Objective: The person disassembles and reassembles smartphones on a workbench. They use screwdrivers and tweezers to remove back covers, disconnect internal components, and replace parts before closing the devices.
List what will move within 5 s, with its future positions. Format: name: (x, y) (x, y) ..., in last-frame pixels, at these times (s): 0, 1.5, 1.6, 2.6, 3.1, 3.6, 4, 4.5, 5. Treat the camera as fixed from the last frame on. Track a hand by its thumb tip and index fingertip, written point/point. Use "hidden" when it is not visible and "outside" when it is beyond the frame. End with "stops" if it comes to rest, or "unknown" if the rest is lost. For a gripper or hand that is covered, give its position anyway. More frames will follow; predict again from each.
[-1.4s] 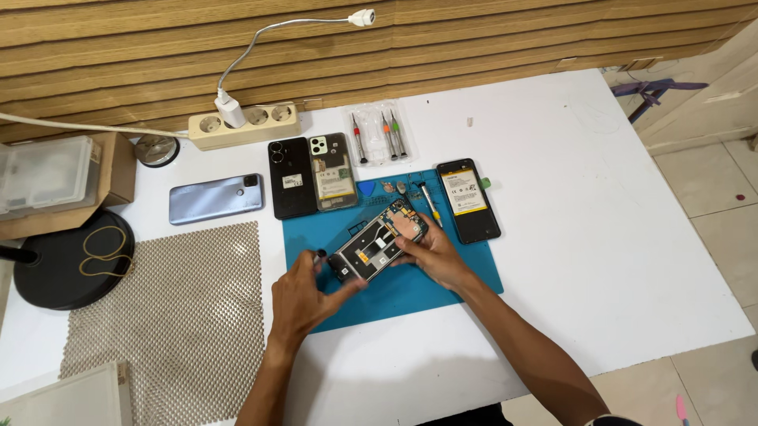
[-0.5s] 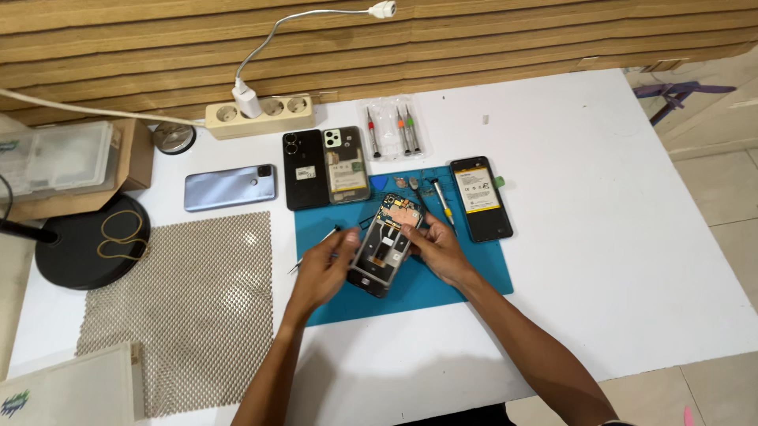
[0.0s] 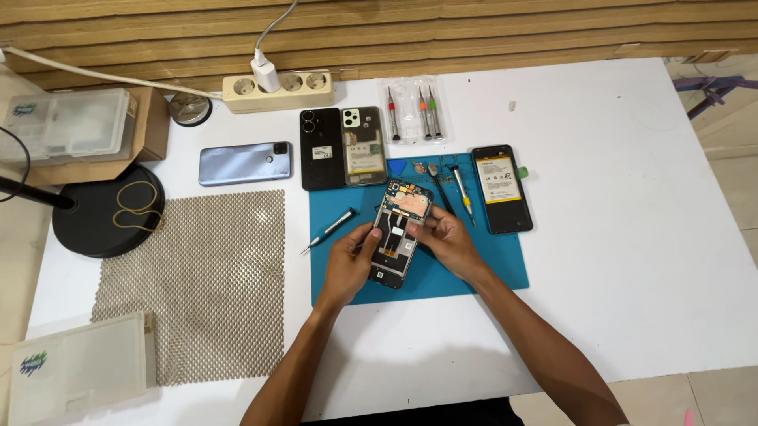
left hand: (377, 234)/(385, 227) (401, 247)/(381, 222) (405, 260)/(373, 214) (388, 285)/(391, 228) (388, 246)/(388, 235) (386, 244)/(388, 221) (389, 251)/(387, 221) (389, 253)/(387, 222) (387, 231)/(387, 227)
right hand: (411, 228)/(405, 213) (403, 238)/(398, 226) (401, 244)/(394, 231) (414, 263)/(419, 215) (418, 237)/(423, 204) (423, 234)/(430, 210) (492, 193)/(510, 178) (482, 196)/(511, 178) (489, 189)/(517, 170)

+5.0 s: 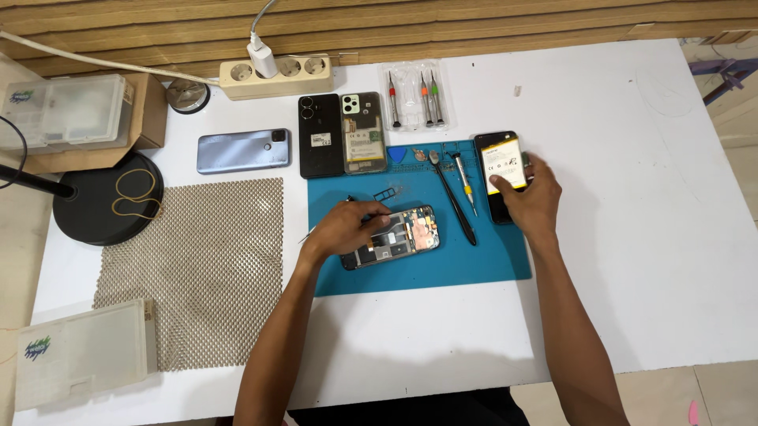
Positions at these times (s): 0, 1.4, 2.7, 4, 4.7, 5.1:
smartphone body with black screen: (390, 237) (398, 197) (401, 203) (387, 208) (380, 211) (373, 214)
white and yellow phone battery: (505, 166) (405, 210) (403, 214) (386, 216) (382, 219) (374, 223)
blue phone back cover with black inside: (499, 189) (499, 189) (499, 189) (500, 178) (495, 175) (438, 204)
left hand: (388, 220)/(388, 216) (384, 210)/(382, 187) (391, 213)/(386, 192) (388, 211)/(386, 187) (377, 225)/(395, 193) (361, 223)/(386, 196)
right hand: (494, 178)/(524, 159) (417, 221)/(426, 196) (419, 218)/(427, 198) (491, 189)/(531, 165) (496, 181)/(507, 165) (444, 209)/(452, 185)

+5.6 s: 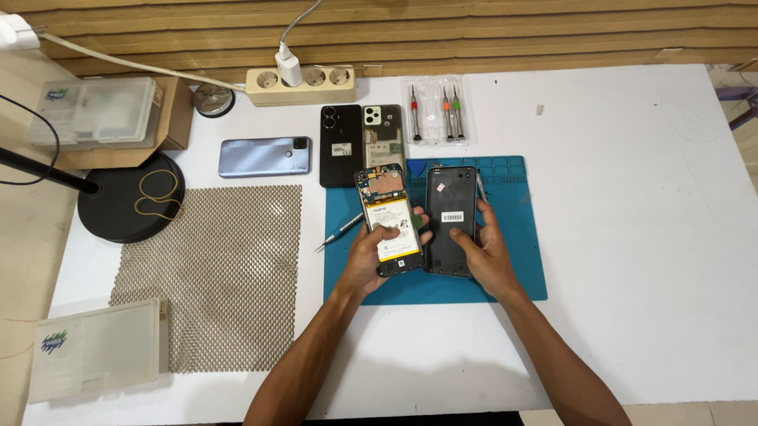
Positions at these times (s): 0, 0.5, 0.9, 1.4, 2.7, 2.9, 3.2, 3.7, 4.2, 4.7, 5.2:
smartphone body with black screen: (388, 220) (391, 222) (397, 224) (400, 227) (411, 232) (414, 235) (416, 239) (421, 246) (411, 235) (399, 233) (393, 227)
blue phone back cover with black inside: (451, 221) (444, 221) (440, 223) (409, 226) (411, 232) (414, 234) (416, 238) (421, 246) (411, 235) (398, 233) (392, 227)
left hand: (397, 235)/(406, 204) (399, 234)/(409, 203) (395, 220)/(412, 207) (365, 226)/(419, 214) (394, 217)/(412, 217) (399, 219)/(417, 227) (405, 220)/(418, 239) (420, 228)/(416, 257) (404, 217)/(409, 244) (400, 215)/(406, 227) (393, 207)/(403, 218)
right hand: (455, 232)/(470, 197) (455, 233)/(455, 201) (447, 236)/(449, 197) (395, 268)/(413, 223) (424, 219)/(435, 191) (427, 179)/(423, 195) (425, 177)/(430, 206) (406, 191)/(415, 204) (433, 176)/(436, 205) (420, 198)/(429, 228) (407, 217)/(421, 243)

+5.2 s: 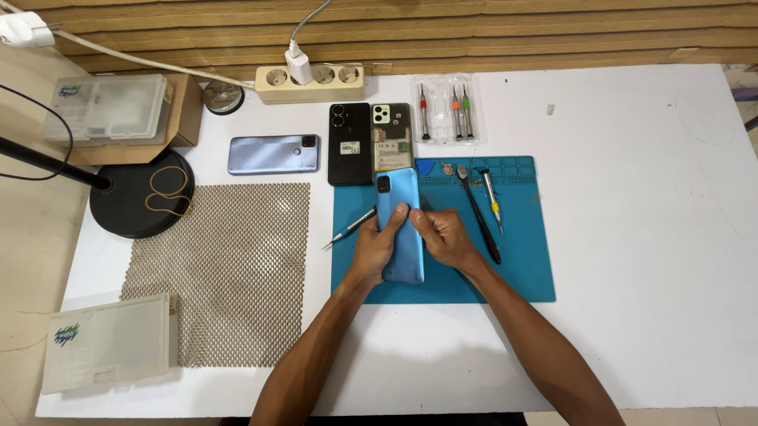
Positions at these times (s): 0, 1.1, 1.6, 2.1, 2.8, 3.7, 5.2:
smartphone body with black screen: (400, 226) (386, 216) (391, 217) (390, 217) (398, 221) (405, 222) (459, 204)
blue phone back cover with black inside: (400, 226) (386, 216) (391, 217) (389, 217) (397, 221) hidden (456, 204)
left hand: (401, 206)/(411, 217) (381, 196)/(394, 208) (375, 197)/(396, 205) (373, 197)/(395, 221) (411, 228)/(405, 197) (397, 221)/(412, 220) (408, 217)/(400, 207)
right hand: (415, 217)/(429, 243) (399, 259)/(418, 278) (379, 274)/(406, 283) (378, 274)/(399, 274) (382, 278)/(407, 275) (429, 212)/(435, 208) (478, 174)/(460, 196)

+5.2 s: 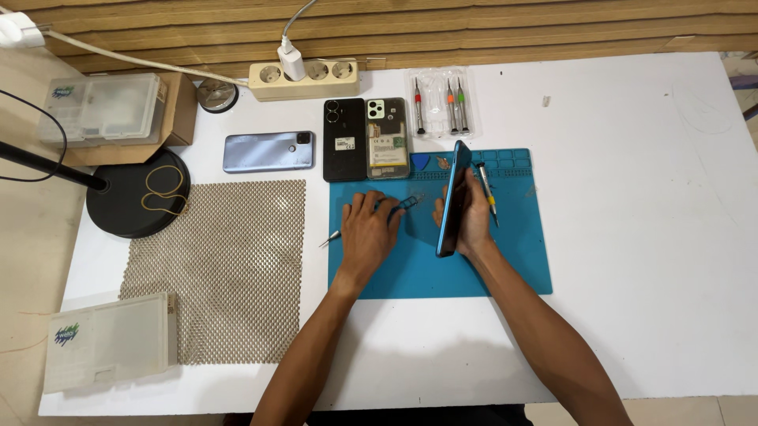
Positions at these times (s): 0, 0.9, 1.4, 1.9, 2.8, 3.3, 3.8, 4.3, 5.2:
smartphone body with black screen: (452, 199) (439, 209) (431, 213) stops
blue phone back cover with black inside: (450, 199) (426, 209) hidden hidden hidden hidden hidden hidden hidden
small black SIM tray: (407, 202) (403, 178) (392, 184) (393, 184) (391, 184) (390, 184) (398, 179) stops
left hand: (402, 212)/(395, 203) (411, 175)/(414, 167) (400, 180)/(403, 174) (396, 181)/(399, 177) (394, 181)/(395, 178) (399, 184)/(398, 176) (399, 176)/(402, 170) stops
right hand: (471, 168)/(454, 191) (449, 177)/(429, 181) (435, 182)/(420, 185) (428, 188)/(418, 186) (419, 195)/(419, 181) (420, 193)/(417, 183) (429, 187)/(421, 180) stops

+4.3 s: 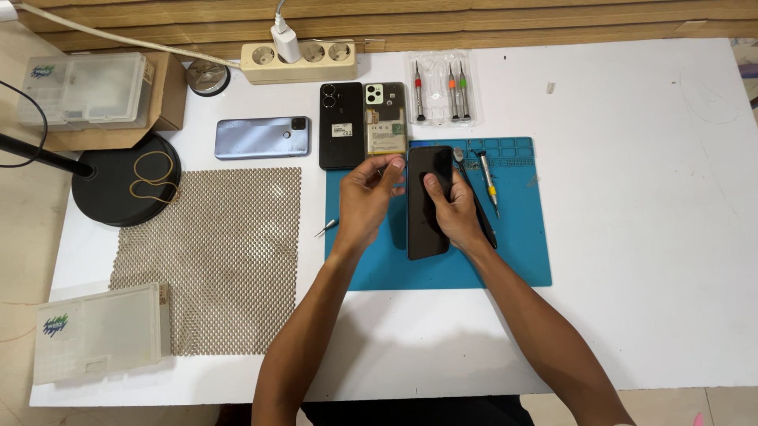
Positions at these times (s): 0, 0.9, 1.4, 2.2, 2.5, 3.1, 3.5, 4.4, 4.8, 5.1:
smartphone body with black screen: (429, 202) (429, 203) (425, 207) (427, 207) (432, 208) (431, 210) (429, 213) (428, 214) (434, 207) (435, 188)
blue phone back cover with black inside: hidden hidden hidden hidden (418, 210) (417, 213) (417, 217) (417, 217) (430, 207) (435, 188)
left hand: (399, 163)/(403, 159) (401, 163)/(407, 155) (399, 180)/(392, 174) (395, 182)/(398, 168) (388, 178)/(403, 167) (394, 176)/(402, 175) (398, 178)/(407, 177) (402, 179)/(411, 178) (444, 226)/(429, 180) (446, 195)/(426, 157)
right hand: (428, 178)/(420, 169) (429, 179)/(421, 172) (420, 187)/(418, 172) (421, 183)/(417, 172) (430, 179)/(419, 178) (427, 185)/(415, 177) (426, 185)/(412, 182) (426, 185)/(410, 181) (446, 174)/(425, 184) (449, 178)/(436, 163)

